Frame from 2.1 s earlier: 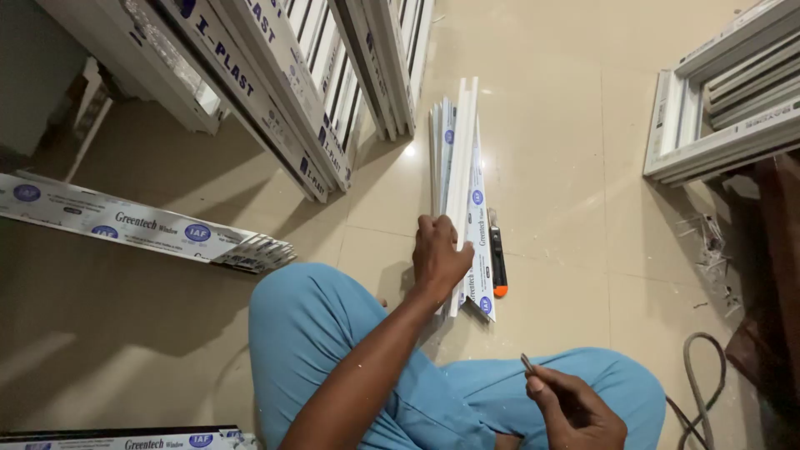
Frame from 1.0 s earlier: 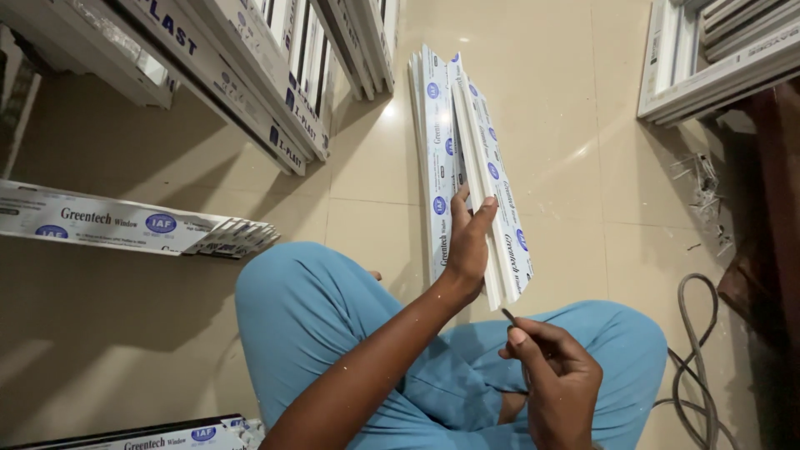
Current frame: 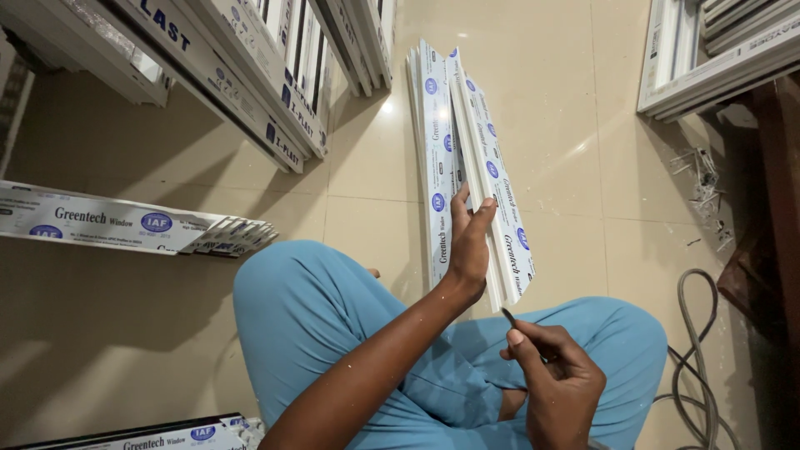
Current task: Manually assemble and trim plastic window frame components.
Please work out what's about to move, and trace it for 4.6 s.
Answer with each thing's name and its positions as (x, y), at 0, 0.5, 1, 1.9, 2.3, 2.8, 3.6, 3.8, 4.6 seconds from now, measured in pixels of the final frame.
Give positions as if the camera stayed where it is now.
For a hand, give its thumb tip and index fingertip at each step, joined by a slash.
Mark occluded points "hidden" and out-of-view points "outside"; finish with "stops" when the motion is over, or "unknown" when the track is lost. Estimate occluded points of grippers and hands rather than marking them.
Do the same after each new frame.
white PVC window profile: (485, 181) (491, 181) (498, 181) (498, 185) (496, 186) (501, 180) (513, 168) stops
long gray sealing strip: (510, 318) (514, 322) (517, 323) (516, 327) (510, 326) (505, 329) (503, 335) (505, 332) (506, 327)
left hand: (489, 201)/(478, 182) (495, 206)/(485, 182) (500, 205)/(489, 183) (500, 216)/(489, 192) (497, 219)/(487, 192) (481, 210)/(489, 187) (488, 202)/(495, 172) (491, 204)/(488, 172) (489, 208)/(486, 176)
right hand: (513, 337)/(516, 324) (517, 343)/(519, 334) (519, 343)/(524, 334) (521, 345)/(520, 338) (512, 340)/(514, 333) (508, 343)/(514, 331) (503, 341)/(508, 332) (506, 351)/(513, 339) (509, 348)/(511, 340)

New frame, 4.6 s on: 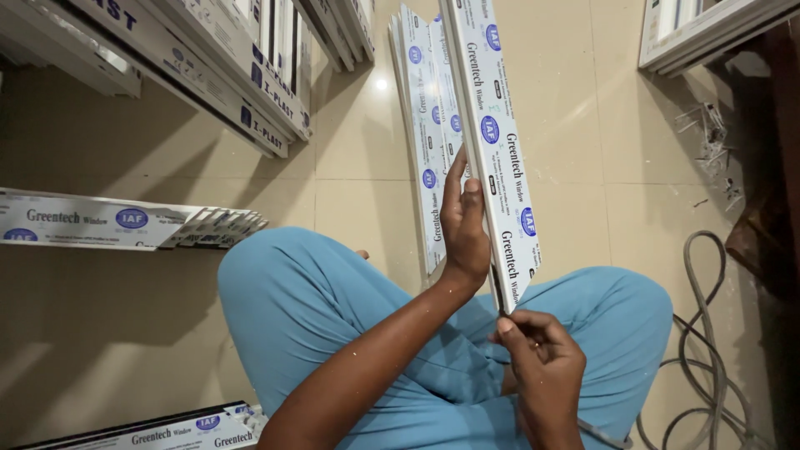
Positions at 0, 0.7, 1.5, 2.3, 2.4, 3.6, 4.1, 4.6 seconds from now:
white PVC window profile: (492, 140) (486, 141) (552, 173) (548, 218) (547, 222) (526, 243) (518, 220) (503, 202)
long gray sealing strip: (501, 304) (492, 300) (533, 360) (522, 383) (522, 387) (519, 407) (524, 396) (513, 378)
left hand: (473, 183)/(470, 148) (466, 185)/(462, 149) (532, 266)/(523, 213) (532, 214)/(528, 195) (531, 211)/(527, 193) (510, 214)/(501, 212) (531, 276)/(502, 251) (510, 237)/(505, 231)
right hand: (505, 325)/(508, 317) (501, 319)/(499, 310) (581, 266)/(537, 265) (557, 304)/(529, 310) (556, 308)/(528, 315) (547, 328)/(517, 335) (538, 291)/(528, 297) (533, 221)/(525, 219)

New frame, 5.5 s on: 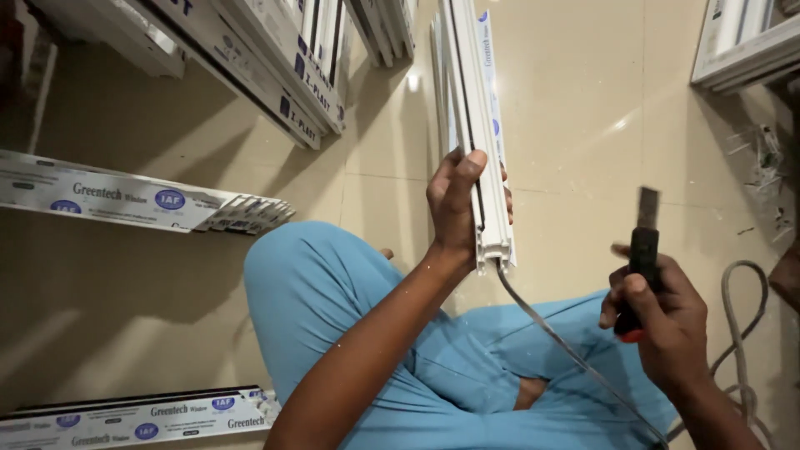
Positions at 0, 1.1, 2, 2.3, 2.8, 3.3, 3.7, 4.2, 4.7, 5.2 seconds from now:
white PVC window profile: (479, 131) (502, 136) (503, 138) (507, 137) (507, 143) (510, 148) (523, 143) (605, 172) (568, 219) (565, 227)
long gray sealing strip: (556, 337) (540, 354) (546, 345) (541, 344) (545, 327) (503, 344) stops
black and orange utility knife: (641, 265) (546, 297) (546, 303) (543, 304) (537, 306) (556, 312) (648, 306) hidden hidden hidden
left hand: (478, 155)/(490, 159) (503, 166)/(506, 161) (506, 168)/(507, 167) (509, 169)/(508, 170) (509, 164)/(511, 175) (507, 168)/(508, 181) (520, 170)/(518, 169) (546, 248)/(555, 220) (548, 273)/(533, 262) (548, 266)/(531, 270)
right hand: (631, 277)/(619, 253) (566, 326)/(542, 278) (573, 335)/(548, 283) (567, 336)/(547, 287) (568, 333)/(546, 298) (595, 330)/(552, 312) (678, 335)/(638, 300) (589, 194)/(580, 196) (582, 243)/(560, 251) (580, 251)/(556, 256)

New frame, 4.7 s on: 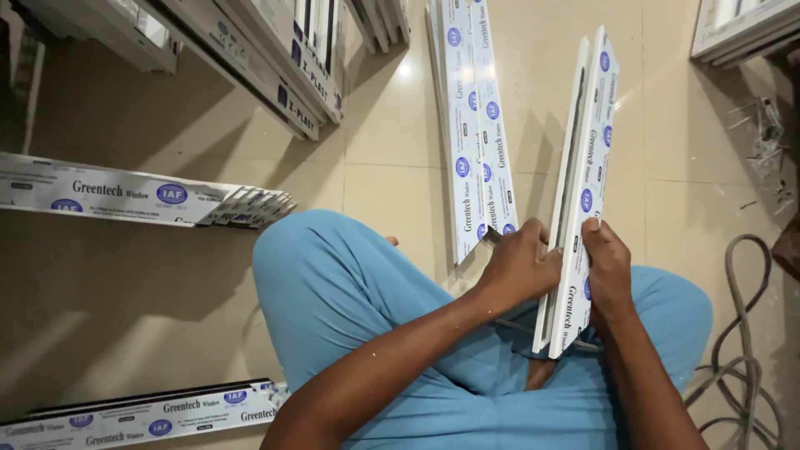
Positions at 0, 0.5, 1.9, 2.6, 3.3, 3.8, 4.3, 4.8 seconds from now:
white PVC window profile: (579, 198) (577, 206) (549, 107) (480, 155) (497, 162) (494, 165) (492, 164) (499, 163)
long gray sealing strip: (519, 328) (519, 328) (519, 328) (552, 308) (539, 331) (537, 331) (535, 328) (533, 318)
black and orange utility knife: hidden hidden (541, 239) (568, 236) stops
left hand: (560, 254)/(545, 242) (560, 246)/(543, 251) (552, 170)/(523, 127) (512, 157)/(483, 121) (526, 165)/(500, 141) (523, 167)/(497, 142) (522, 172)/(494, 140) (530, 176)/(498, 137)
right hand: (595, 222)/(571, 230) (592, 230)/(567, 236) (524, 268)/(530, 252) (558, 323)/(553, 302) (544, 342)/(544, 326) (538, 347)/(542, 334) (531, 346)/(537, 339) (538, 338)/(540, 331)

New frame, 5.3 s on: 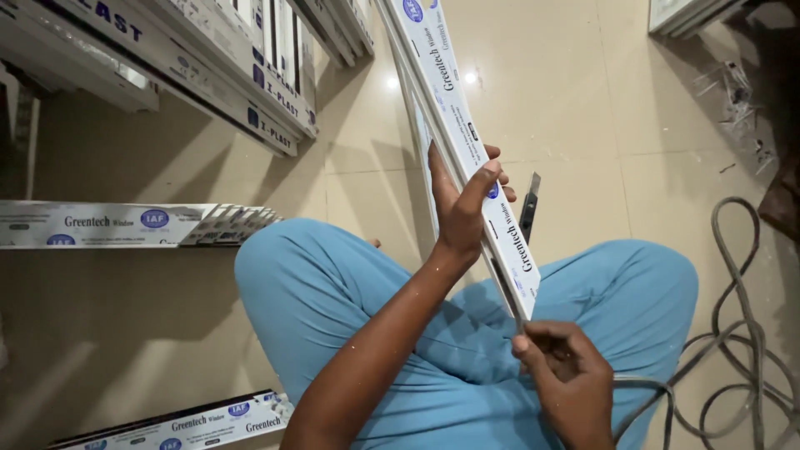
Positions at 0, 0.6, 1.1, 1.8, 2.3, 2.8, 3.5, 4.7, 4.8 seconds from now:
white PVC window profile: (466, 156) (474, 159) (476, 166) (593, 181) (572, 206) (556, 211) (496, 137) (471, 138) (472, 139)
long gray sealing strip: (519, 319) (517, 311) (521, 329) (561, 382) (542, 393) (534, 401) (528, 350) (509, 337) (509, 340)
black and orange utility knife: (529, 211) (529, 211) (529, 211) (529, 211) (529, 211) (529, 211) (530, 199) (520, 288) (518, 290)
left hand: (493, 165)/(458, 122) (502, 168)/(471, 127) (502, 169)/(472, 129) (570, 296)/(568, 236) (562, 168)/(560, 148) (547, 144)/(540, 144) (526, 154)/(471, 119) (479, 98)/(479, 69) (482, 104)/(483, 74)
right hand: (520, 343)/(528, 330) (521, 329)/(526, 320) (528, 350)/(531, 340) (604, 251)/(591, 246) (575, 283)/(575, 274) (562, 284)/(563, 272) (554, 232)/(537, 205) (540, 313)/(525, 277) (536, 313)/(516, 278)

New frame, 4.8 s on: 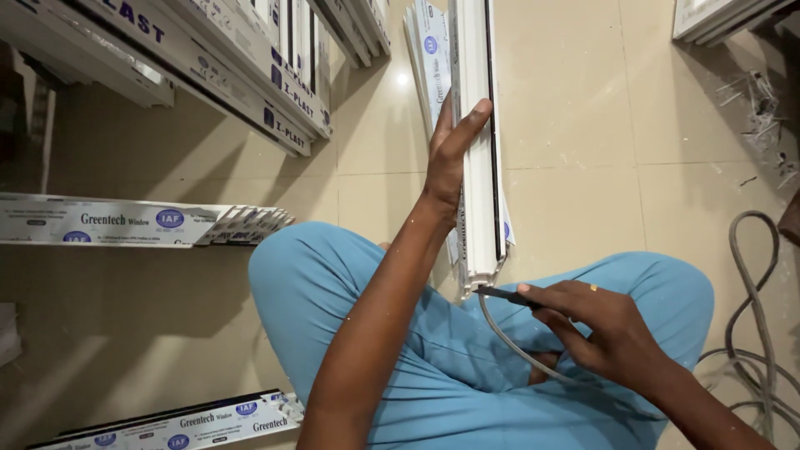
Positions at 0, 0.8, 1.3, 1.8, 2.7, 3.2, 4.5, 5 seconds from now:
white PVC window profile: (478, 144) (480, 145) (474, 149) (471, 152) (467, 158) (475, 155) (551, 208) (546, 212)
long gray sealing strip: (515, 349) (514, 362) (771, 303) (520, 347) (551, 366) (599, 375) (518, 407) (518, 407)
black and orange utility knife: (525, 299) (525, 308) (535, 312) (579, 314) (646, 300) (605, 159) stops
left hand: (488, 108)/(490, 77) (490, 109)/(488, 89) (480, 105)/(485, 95) (478, 103)/(485, 100) (475, 93)/(480, 102) (482, 100)/(481, 85) (543, 215)/(527, 208) (545, 209)/(524, 208)
right hand: (542, 321)/(522, 285) (532, 332)/(516, 290) (545, 345)/(523, 301) (571, 316)/(543, 307) (652, 321)/(588, 285) (491, 324)/(491, 317) (561, 244)/(545, 224) (558, 246)/(536, 227)

